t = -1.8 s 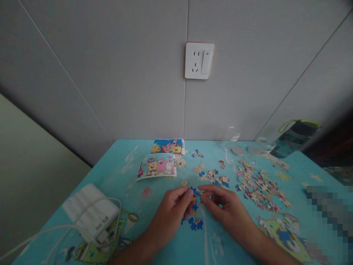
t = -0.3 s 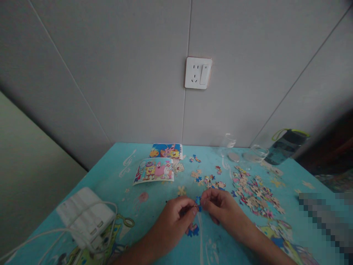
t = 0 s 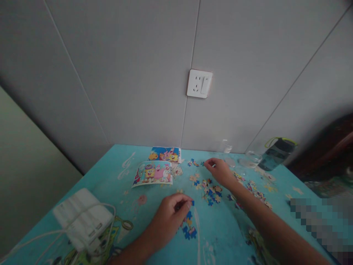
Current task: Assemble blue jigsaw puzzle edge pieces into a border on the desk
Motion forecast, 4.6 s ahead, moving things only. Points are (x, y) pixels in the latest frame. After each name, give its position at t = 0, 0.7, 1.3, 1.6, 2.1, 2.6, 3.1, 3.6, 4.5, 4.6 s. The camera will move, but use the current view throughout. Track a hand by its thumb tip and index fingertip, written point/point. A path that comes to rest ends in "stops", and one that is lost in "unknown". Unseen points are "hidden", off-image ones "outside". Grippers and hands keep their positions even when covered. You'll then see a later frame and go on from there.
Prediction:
blue puzzle edge piece: (192, 203) (189, 195) (178, 192) hidden hidden hidden hidden hidden hidden hidden
left hand: (193, 202)/(193, 207) (189, 196)/(191, 204) (179, 186)/(182, 195) (180, 195)/(183, 193) (187, 216)/(190, 206) (185, 212)/(189, 204) (188, 218)/(190, 205) (187, 225)/(190, 211) (189, 214)/(194, 208) (191, 213)/(195, 206)
right hand: (205, 164)/(205, 166) (204, 159)/(206, 160) (191, 194)/(194, 201) (190, 202)/(193, 206) (217, 190)/(214, 191) (214, 205)/(210, 202) (220, 195)/(216, 195) (213, 200)/(208, 194) (213, 202)/(212, 203) (207, 206)/(206, 206)

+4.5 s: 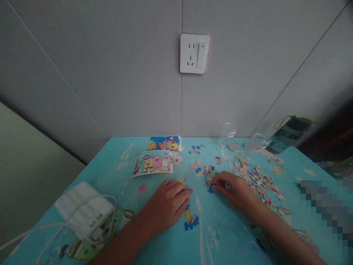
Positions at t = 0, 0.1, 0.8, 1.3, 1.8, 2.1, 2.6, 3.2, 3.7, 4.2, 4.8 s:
blue puzzle edge piece: (211, 189) (208, 191) (195, 192) (198, 193) (199, 194) (200, 193) (197, 192) (197, 195) (201, 199) (198, 205) (198, 204)
small blue puzzle piece: hidden hidden (190, 194) (193, 196) (195, 195) (194, 193) (192, 188) (193, 192) (175, 178) (173, 180) hidden
left hand: (190, 201)/(195, 194) (192, 200)/(196, 193) (191, 190)/(192, 194) (196, 197)/(194, 202) (196, 198)/(197, 201) (196, 196)/(193, 197) (193, 192)/(190, 194) (194, 196)/(191, 197) (173, 178)/(174, 180) (172, 180)/(171, 183) (184, 194)/(187, 188)
right hand: (215, 187)/(215, 188) (209, 193)/(208, 192) (198, 201)/(195, 189) (200, 196)/(197, 190) (200, 193)/(202, 198) (202, 190)/(203, 195) (199, 194)/(201, 200) (200, 196)/(198, 197) (205, 198)/(198, 199) (203, 203)/(195, 203) (235, 169)/(230, 167)

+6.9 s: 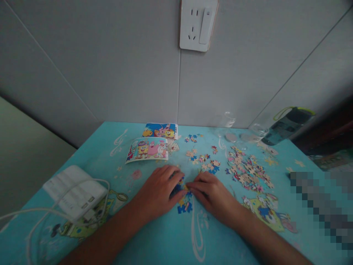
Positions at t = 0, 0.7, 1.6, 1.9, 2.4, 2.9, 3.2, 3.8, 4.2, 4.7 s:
blue patterned puzzle piece: hidden (206, 179) (193, 190) (191, 188) (205, 143) (201, 139) stops
left hand: (185, 192)/(186, 177) (188, 209)/(195, 196) (191, 195)/(188, 188) (189, 190)/(189, 189) (184, 186)/(186, 187) (184, 186)/(185, 189) (183, 185)/(184, 187) (183, 185)/(181, 189) (180, 179)/(181, 178) (178, 175)/(180, 172)
right hand: (194, 189)/(186, 188) (207, 181)/(208, 178) (196, 186)/(195, 186) (194, 188)/(193, 188) (208, 143)/(206, 143) (194, 153)/(193, 151) (190, 156)/(189, 156) (198, 157)/(194, 158) (192, 158)/(191, 155) (183, 165)/(182, 162)

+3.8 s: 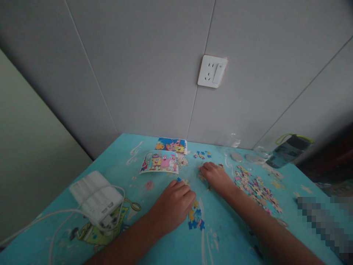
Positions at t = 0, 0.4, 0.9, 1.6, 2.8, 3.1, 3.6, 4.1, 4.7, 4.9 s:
dark blue puzzle piece: hidden hidden hidden hidden (206, 192) (213, 188) (207, 186) (200, 194) stops
left hand: (194, 199)/(192, 204) (191, 193)/(192, 193) (189, 188)/(192, 186) (187, 187)/(190, 187) (198, 194)/(202, 196) (197, 195)/(198, 196) (189, 186)/(189, 189) (182, 182)/(183, 179) (182, 183)/(186, 182) (183, 184)/(187, 183)
right hand: (206, 174)/(202, 175) (203, 173)/(200, 170) (195, 179)/(193, 177) (201, 172)/(197, 172) (216, 208)/(207, 197) (218, 191)/(214, 187) (213, 189)/(209, 188) (207, 195)/(201, 197) (208, 194)/(202, 195) (208, 194)/(201, 194)

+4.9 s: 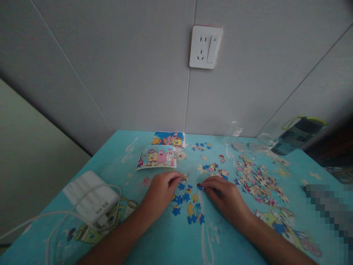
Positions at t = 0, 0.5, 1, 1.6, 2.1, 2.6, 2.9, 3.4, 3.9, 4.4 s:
dark blue puzzle piece: (200, 186) (200, 186) (199, 188) (201, 185) (196, 189) (212, 153) (207, 151) hidden hidden hidden
yellow puzzle piece: hidden hidden hidden hidden hidden hidden hidden (205, 165) (208, 180) (201, 191)
left hand: (181, 178)/(185, 177) (182, 180)/(187, 178) (184, 182)/(189, 181) (185, 183)/(190, 183) (190, 188)/(194, 181) (198, 209)/(208, 197) (197, 204)/(199, 200) (195, 201)/(196, 202) (196, 198)/(199, 191) (198, 197)/(201, 189)
right hand: (208, 187)/(200, 187) (208, 188)/(201, 186) (205, 192)/(200, 191) (205, 187)/(200, 186) (201, 195)/(197, 193) (213, 152)/(214, 157) (207, 152)/(211, 155) (209, 160)/(211, 169) (214, 178)/(215, 190) (206, 191)/(204, 202)

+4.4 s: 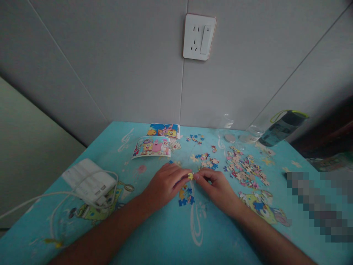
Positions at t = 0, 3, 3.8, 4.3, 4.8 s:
right hand: (195, 175)/(193, 185) (214, 164)/(213, 167) (216, 162)/(215, 165) (219, 160)/(216, 162) (214, 161)/(209, 157)

